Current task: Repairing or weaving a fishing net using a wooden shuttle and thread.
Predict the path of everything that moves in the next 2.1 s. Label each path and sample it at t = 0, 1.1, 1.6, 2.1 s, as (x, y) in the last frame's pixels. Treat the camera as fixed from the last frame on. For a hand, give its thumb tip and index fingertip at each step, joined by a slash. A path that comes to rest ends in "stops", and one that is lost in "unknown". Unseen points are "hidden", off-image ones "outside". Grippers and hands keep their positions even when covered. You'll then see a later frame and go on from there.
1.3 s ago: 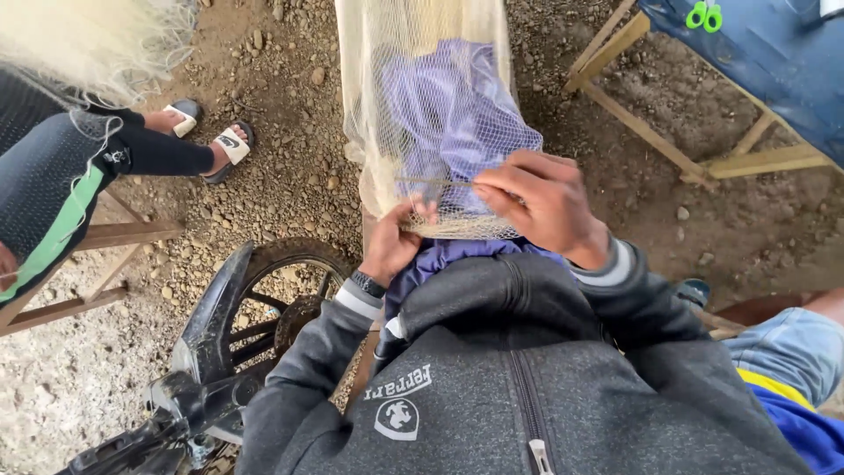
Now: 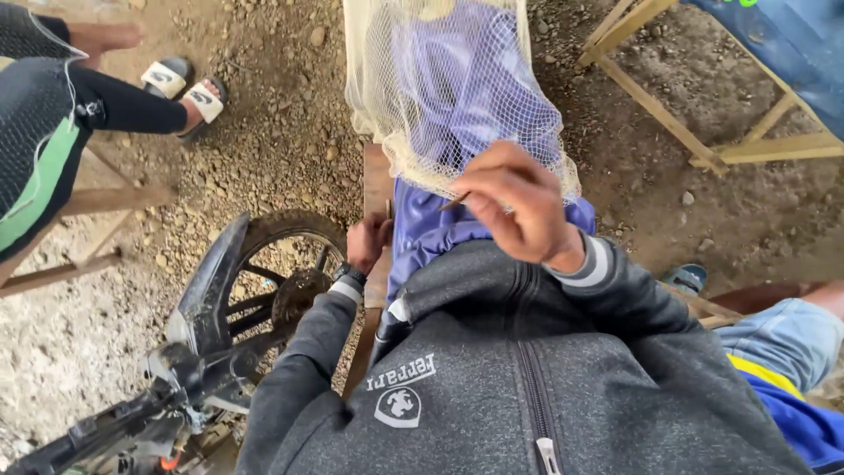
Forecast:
wooden netting shuttle: (464, 198) (362, 317) (354, 303) hidden
cream mesh fishing net: (448, 99) (460, 85) (423, 87) (411, 86)
left hand: (391, 225)/(385, 225) (490, 85)/(491, 66) (453, 83)/(448, 73) (404, 87)/(417, 59)
right hand: (473, 197)/(452, 188) (369, 305)/(362, 301) (367, 301)/(352, 292) (463, 157)/(447, 152)

